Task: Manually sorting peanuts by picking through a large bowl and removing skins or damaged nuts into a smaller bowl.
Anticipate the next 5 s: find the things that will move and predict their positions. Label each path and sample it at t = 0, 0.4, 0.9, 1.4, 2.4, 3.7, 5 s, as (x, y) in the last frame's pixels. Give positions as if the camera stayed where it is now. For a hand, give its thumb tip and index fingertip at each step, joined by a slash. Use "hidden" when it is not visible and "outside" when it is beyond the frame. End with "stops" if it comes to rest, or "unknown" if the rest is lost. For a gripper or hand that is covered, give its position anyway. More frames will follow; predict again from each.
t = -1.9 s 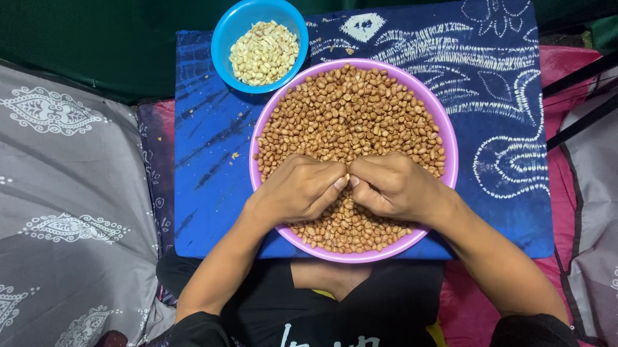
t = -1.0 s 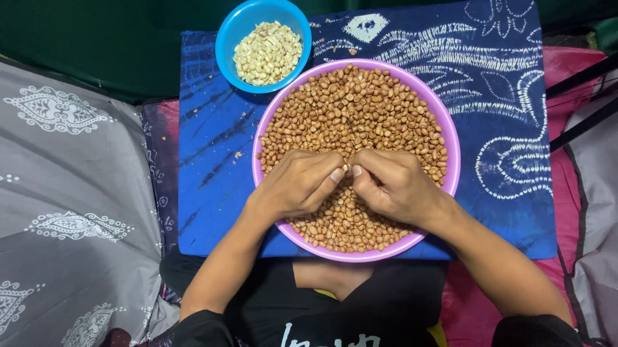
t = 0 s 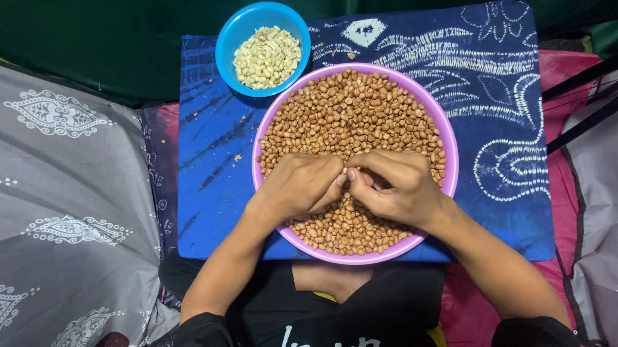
left hand: (344, 178)/(335, 177) (346, 178)/(338, 176) (344, 176)/(336, 175) (346, 177)/(336, 174) (342, 177)/(334, 178) (343, 175)/(336, 182) (337, 164)/(335, 169)

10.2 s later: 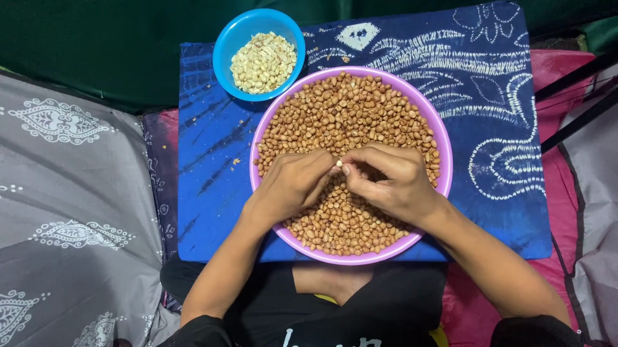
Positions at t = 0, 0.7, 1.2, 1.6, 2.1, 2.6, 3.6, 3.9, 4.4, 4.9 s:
peanut kernel: (339, 164) (340, 166) (338, 166) (338, 166) (340, 164) (338, 164) (337, 165) (336, 163) (341, 167) (341, 180)
left hand: (335, 167)/(331, 174) (335, 170)/(331, 175) (332, 169)/(326, 176) (333, 171)/(328, 178) (333, 167)/(332, 176) (334, 168)/(330, 175) (336, 169)/(331, 173) (335, 167)/(329, 170) (340, 169)/(334, 172) (339, 188)/(339, 180)

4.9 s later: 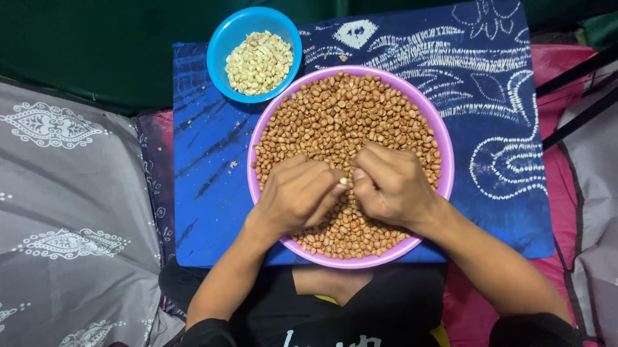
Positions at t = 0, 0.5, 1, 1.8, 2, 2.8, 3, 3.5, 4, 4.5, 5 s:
peanut kernel: (344, 181) (340, 169) (344, 172) (342, 169) (343, 169) (342, 171) (343, 170) (343, 166) (335, 160) (336, 164) (338, 167)
left hand: (342, 189)/(341, 181) (340, 174)/(330, 176) (340, 175)/(333, 181) (341, 171)/(333, 180) (342, 173)/(333, 180) (341, 174)/(332, 181) (341, 173)/(333, 182) (342, 172)/(339, 177) (333, 163)/(338, 165) (332, 165)/(340, 163) (337, 168)/(339, 163)
right hand: (356, 169)/(355, 172) (352, 169)/(343, 167) (350, 171)/(340, 167) (350, 171)/(340, 162) (353, 170)/(342, 161) (354, 171)/(344, 167) (353, 173)/(344, 167) (352, 164)/(346, 160) (347, 166)/(341, 161) stops

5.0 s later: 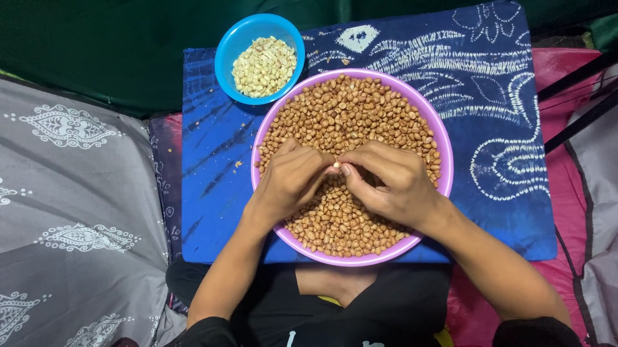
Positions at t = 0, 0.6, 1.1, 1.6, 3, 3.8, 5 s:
left hand: (335, 166)/(337, 161) (338, 161)/(335, 164) (336, 161)/(332, 170) (340, 161)/(334, 170) (335, 176)/(338, 173) (333, 172)/(337, 177) (333, 173)/(334, 178)

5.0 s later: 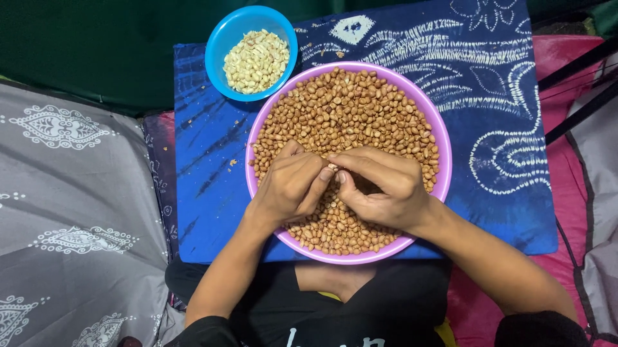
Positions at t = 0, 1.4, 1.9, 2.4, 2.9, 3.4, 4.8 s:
left hand: (328, 171)/(330, 175) (329, 173)/(328, 171) (335, 180)/(329, 182) (329, 172)/(331, 168) (329, 174)/(329, 168) (325, 171)/(334, 162) (332, 162)/(333, 151)

